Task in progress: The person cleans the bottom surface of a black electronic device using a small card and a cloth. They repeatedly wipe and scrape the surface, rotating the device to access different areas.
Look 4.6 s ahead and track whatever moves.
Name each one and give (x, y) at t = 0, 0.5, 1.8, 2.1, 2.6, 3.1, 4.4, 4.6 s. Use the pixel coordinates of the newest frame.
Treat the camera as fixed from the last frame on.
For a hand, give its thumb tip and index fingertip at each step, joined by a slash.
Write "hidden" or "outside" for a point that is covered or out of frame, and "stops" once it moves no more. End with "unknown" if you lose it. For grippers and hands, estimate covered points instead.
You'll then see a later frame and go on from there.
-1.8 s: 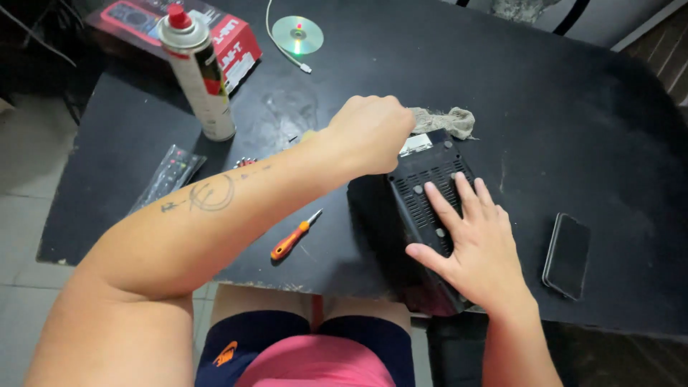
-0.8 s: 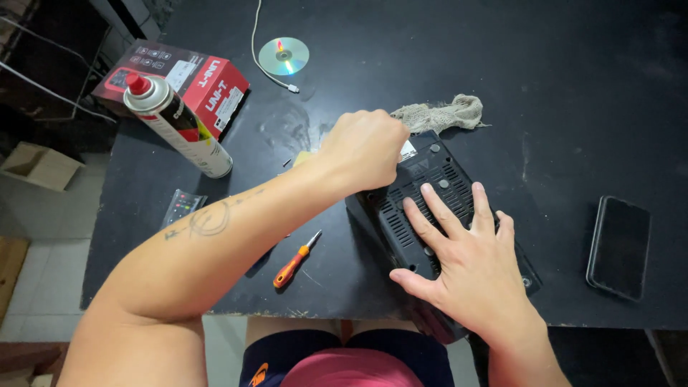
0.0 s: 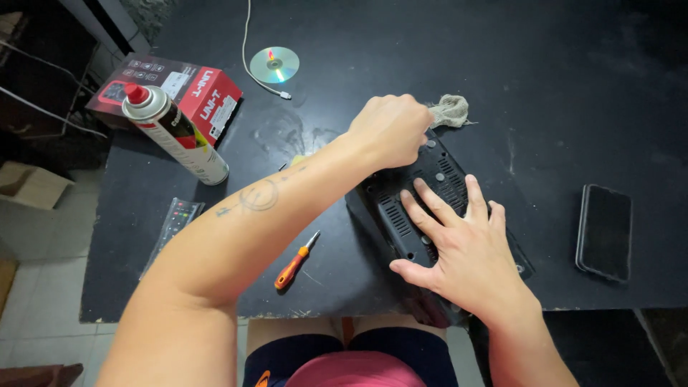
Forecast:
black electronic device: (430, 223) (431, 226) (399, 239) (414, 236) (411, 237) (423, 235) (419, 237) (418, 238)
red and white plastic card: hidden hidden (314, 208) (334, 210) (348, 214) (352, 212) (342, 212) (351, 209)
left hand: (419, 139)/(410, 138) (422, 139)/(417, 137) (313, 211)/(315, 211) (328, 197)/(331, 203) (338, 196)/(345, 196) (342, 191)/(349, 191) (339, 191)/(345, 189) (346, 190)/(353, 189)
right hand: (393, 267)/(405, 194) (393, 263)/(407, 193) (396, 203)/(404, 164) (378, 146)/(380, 130) (371, 143)/(378, 140) (384, 142)/(400, 149) (379, 143)/(399, 149) (378, 143)/(397, 149)

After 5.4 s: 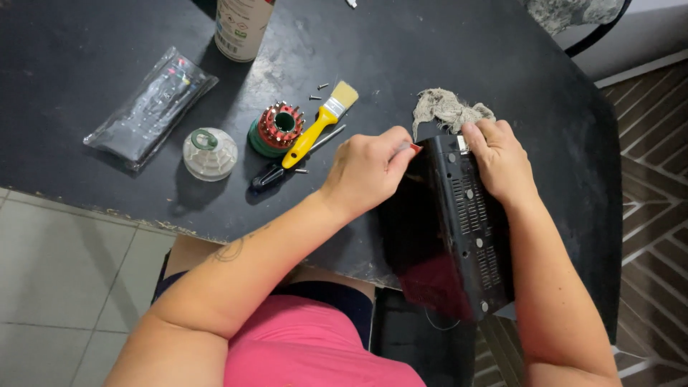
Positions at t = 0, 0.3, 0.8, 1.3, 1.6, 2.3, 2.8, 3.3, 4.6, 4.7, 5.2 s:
black electronic device: (447, 226) (449, 227) (448, 225) (449, 229) (448, 226) (447, 226) (446, 227) (449, 228) (426, 202) (477, 226) (460, 205)
red and white plastic card: (410, 149) (426, 156) hidden hidden hidden hidden hidden (412, 161) (439, 355) (440, 343) (382, 274)
left hand: (412, 152)/(406, 151) (422, 157)/(419, 157) (416, 150)/(423, 155) (415, 160)/(431, 163) (407, 156)/(411, 159) (407, 157)/(414, 164) (394, 161)/(407, 170) (408, 161)/(404, 165) (446, 353)/(434, 360) (444, 342)/(443, 353) (398, 252)/(393, 219)
right hand: (466, 125)/(467, 141) (466, 127)/(468, 139) (464, 128)/(468, 142) (464, 128)/(469, 144) (465, 127)/(469, 141) (466, 125)/(469, 140) (467, 127)/(470, 139) (468, 130)/(471, 142) (497, 142)/(482, 139) (517, 151)/(499, 153) (524, 212)/(517, 207)

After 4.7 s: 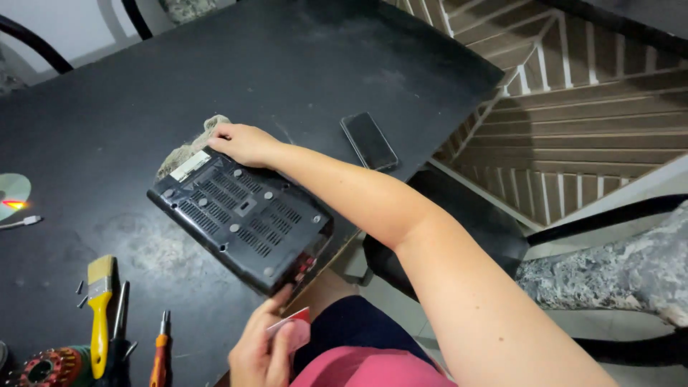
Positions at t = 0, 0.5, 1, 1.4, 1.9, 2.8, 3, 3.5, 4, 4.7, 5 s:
black electronic device: (243, 218) (214, 228) (210, 223) (203, 231) (199, 225) (221, 221) (221, 222) (226, 218) stops
red and white plastic card: (290, 326) (208, 347) (111, 291) (9, 312) (127, 315) (235, 305) (236, 306) (231, 308) (234, 300) (241, 292) (227, 314)
left hand: (287, 324)/(306, 323) (181, 334)/(174, 309) (81, 264)/(96, 261) outside/(1, 298) (102, 302)/(115, 302) (235, 308)/(236, 304) (236, 306)/(238, 303) (238, 299)/(241, 299) (233, 299)/(238, 301) (241, 295)/(244, 301) (234, 299)/(237, 300)
right hand: (209, 142)/(215, 150) (265, 159)/(269, 156) (291, 249)/(305, 209) (293, 273)/(301, 217) (287, 274)/(270, 173) (279, 207)/(271, 191) (280, 209)/(272, 193) (284, 206)/(283, 191) (287, 203)/(284, 190) (279, 208)/(280, 193) (281, 207)/(282, 193)

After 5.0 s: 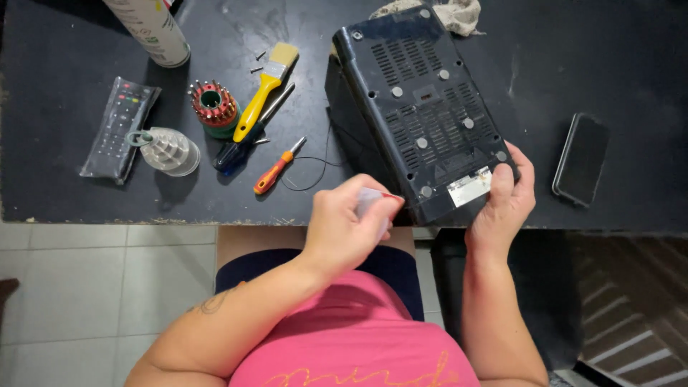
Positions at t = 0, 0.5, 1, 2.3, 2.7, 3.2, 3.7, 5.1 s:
black electronic device: (419, 113) (421, 117) (415, 114) (406, 113) (405, 116) (413, 118) (412, 119) (419, 103)
red and white plastic card: (376, 206) (360, 188) (351, 171) (362, 218) (366, 232) (315, 117) (327, 113) (362, 218)
left hand: (393, 201)/(393, 204) (363, 166)/(367, 168) (352, 144)/(360, 146) (371, 193)/(379, 191) (378, 210)/(385, 206) (324, 94)/(327, 93) (328, 88)/(336, 93) (381, 202)/(387, 200)
right hand: (500, 162)/(502, 146) (490, 164)/(499, 142) (476, 171)/(505, 141) (445, 194)/(491, 146) (448, 194)/(492, 147) (474, 175)/(497, 149) (469, 171)/(497, 149) (460, 164)/(499, 146)

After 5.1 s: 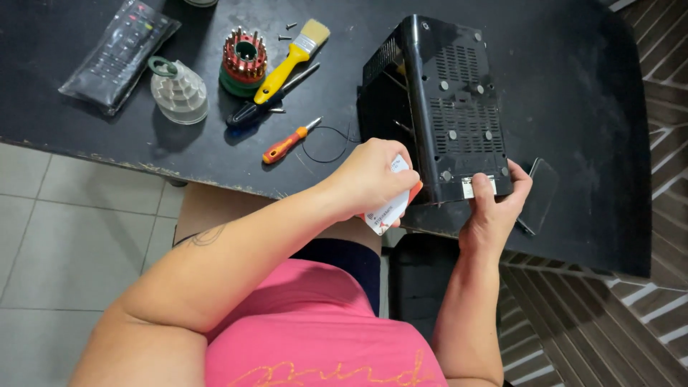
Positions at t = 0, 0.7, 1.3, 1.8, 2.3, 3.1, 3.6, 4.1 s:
black electronic device: (439, 111) (451, 112) (466, 117) (465, 117) (456, 114) (451, 111) stops
red and white plastic card: (393, 199) (440, 174) (418, 167) (411, 159) (257, 131) (325, 82) stops
small orange screwdriver: (289, 143) (289, 143) (289, 143) (289, 143) (289, 143) (305, 131) (350, 154) (410, 188)
left hand: (416, 185)/(417, 186) (447, 173)/(448, 173) (444, 170)/(434, 171) (447, 162)/(437, 163) (288, 109)/(276, 102) (309, 149)/(299, 126) (349, 162)/(358, 148) (390, 195)/(408, 182)
right hand: (476, 170)/(505, 161) (483, 189)/(510, 167) (469, 198)/(509, 168) (467, 194)/(508, 169) (473, 194)/(494, 179) (474, 196)/(501, 176) (493, 189)/(512, 160) (514, 179)/(507, 145)

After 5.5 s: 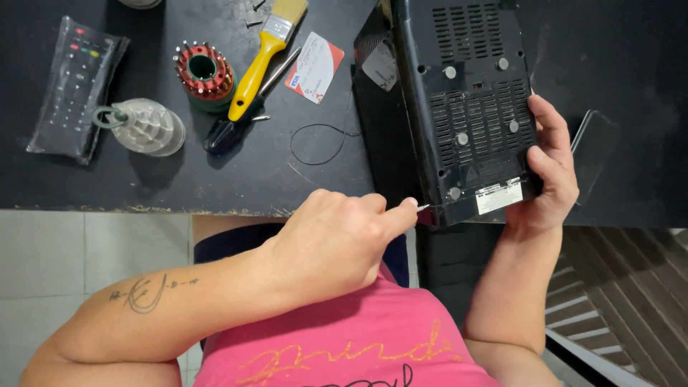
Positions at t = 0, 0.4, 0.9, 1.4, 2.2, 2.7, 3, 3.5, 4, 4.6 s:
black electronic device: (451, 108) (449, 105) (445, 108) (446, 108) (443, 110) stops
small orange screwdriver: (417, 210) (395, 207) (400, 211) (401, 210) (395, 214) (399, 212) (400, 214) (385, 216) (398, 213) (409, 207)
left hand: (371, 240)/(404, 209) (385, 214)/(394, 206) (391, 217)/(396, 212) (394, 215)/(403, 209) (383, 226)/(393, 215) (381, 228)/(380, 227) (380, 229)/(385, 225) (366, 235)/(397, 214) (392, 223)/(381, 225) (390, 221)/(388, 217)
right hand: (535, 154)/(533, 100) (538, 154)/(537, 104) (537, 153)/(536, 105) (536, 151)/(538, 106) (528, 156)/(528, 113) (530, 157)/(529, 114) (529, 157)/(529, 115) (527, 157)/(528, 117) stops

